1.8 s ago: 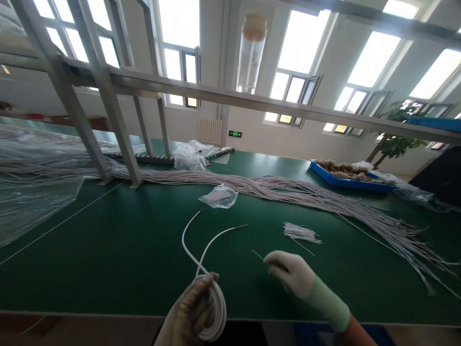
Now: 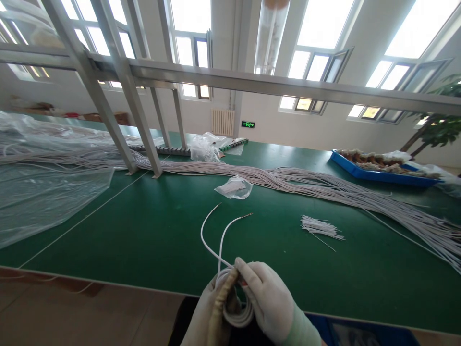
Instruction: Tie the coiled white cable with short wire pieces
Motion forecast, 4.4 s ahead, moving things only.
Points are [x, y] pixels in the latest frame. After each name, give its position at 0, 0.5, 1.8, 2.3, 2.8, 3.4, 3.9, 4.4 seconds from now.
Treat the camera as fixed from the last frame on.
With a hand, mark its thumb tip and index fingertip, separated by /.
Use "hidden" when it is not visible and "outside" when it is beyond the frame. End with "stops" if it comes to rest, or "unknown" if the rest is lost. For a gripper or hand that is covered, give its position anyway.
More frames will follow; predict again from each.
coiled white cable: [236, 300] [234, 302] [224, 304] [224, 306] [224, 291] [224, 300] [220, 297] [222, 291]
short white wire tie: hidden hidden [232, 281] [239, 280] [242, 280] [238, 279] [233, 279] [240, 280]
left hand: [240, 293]/[237, 275] [226, 288]/[232, 277] [226, 306]/[225, 287] [231, 295]/[231, 284] [244, 281]/[239, 280] [234, 278]/[233, 276] [223, 271]/[227, 269] [241, 280]/[235, 279]
right hand: [245, 286]/[236, 258] [242, 279]/[231, 264] [237, 285]/[230, 282] [244, 286]/[247, 293] [241, 279]/[250, 293] [240, 277]/[243, 285] [241, 289]/[232, 283] [237, 275]/[246, 293]

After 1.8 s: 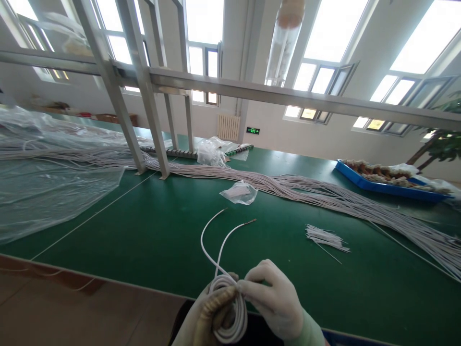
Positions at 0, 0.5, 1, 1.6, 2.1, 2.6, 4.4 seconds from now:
coiled white cable: [230, 309] [232, 310] [230, 295] [231, 304] [227, 301] [229, 295] hidden
short white wire tie: [329, 253] [329, 253] [329, 253] [329, 253] [329, 253] [329, 253] [319, 249]
left hand: [232, 311]/[231, 291] [239, 299]/[239, 288] [251, 286]/[245, 285] [242, 282]/[239, 280] [231, 274]/[234, 273] [248, 285]/[241, 284] unknown
right hand: [244, 290]/[236, 287] [249, 292]/[252, 300] [246, 284]/[255, 299] [246, 282]/[249, 290] [248, 295]/[238, 288] [242, 280]/[251, 299] [318, 257]/[321, 256]

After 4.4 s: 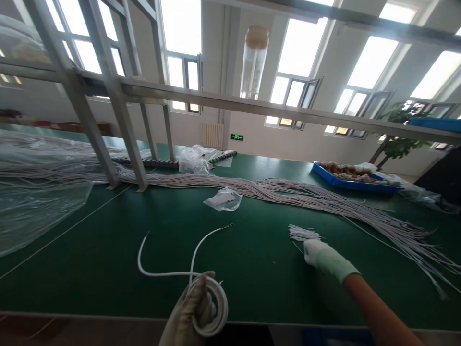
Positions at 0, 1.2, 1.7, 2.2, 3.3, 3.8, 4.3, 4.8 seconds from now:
coiled white cable: hidden [213, 313] [207, 301] [212, 307] [216, 303] [208, 308] [216, 312] [217, 337]
short white wire tie: [300, 249] [230, 272] [239, 282] [223, 288] [228, 281] [217, 289] [217, 293] [217, 298]
right hand: [300, 256]/[303, 256] [231, 286]/[227, 290] [224, 314]/[228, 286] [228, 329]/[219, 320] [228, 303]/[226, 307] [225, 318]/[222, 320] [225, 315]/[222, 319] [231, 328]/[225, 328]

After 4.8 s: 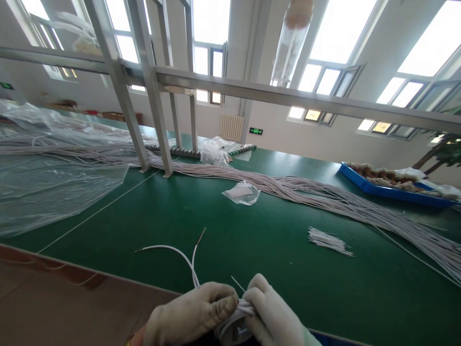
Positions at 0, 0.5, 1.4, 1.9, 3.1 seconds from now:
coiled white cable: [235, 319] [245, 295] [238, 277] [240, 268] [231, 281]
short white wire tie: [240, 285] [248, 265] [263, 256] hidden [245, 271]
left hand: [242, 297]/[240, 319] [247, 286]/[249, 312] [232, 263]/[239, 269] [230, 257]/[238, 261] [243, 272]/[250, 269]
right hand: [248, 314]/[242, 313] [254, 292]/[247, 294] [271, 279]/[256, 268] unknown

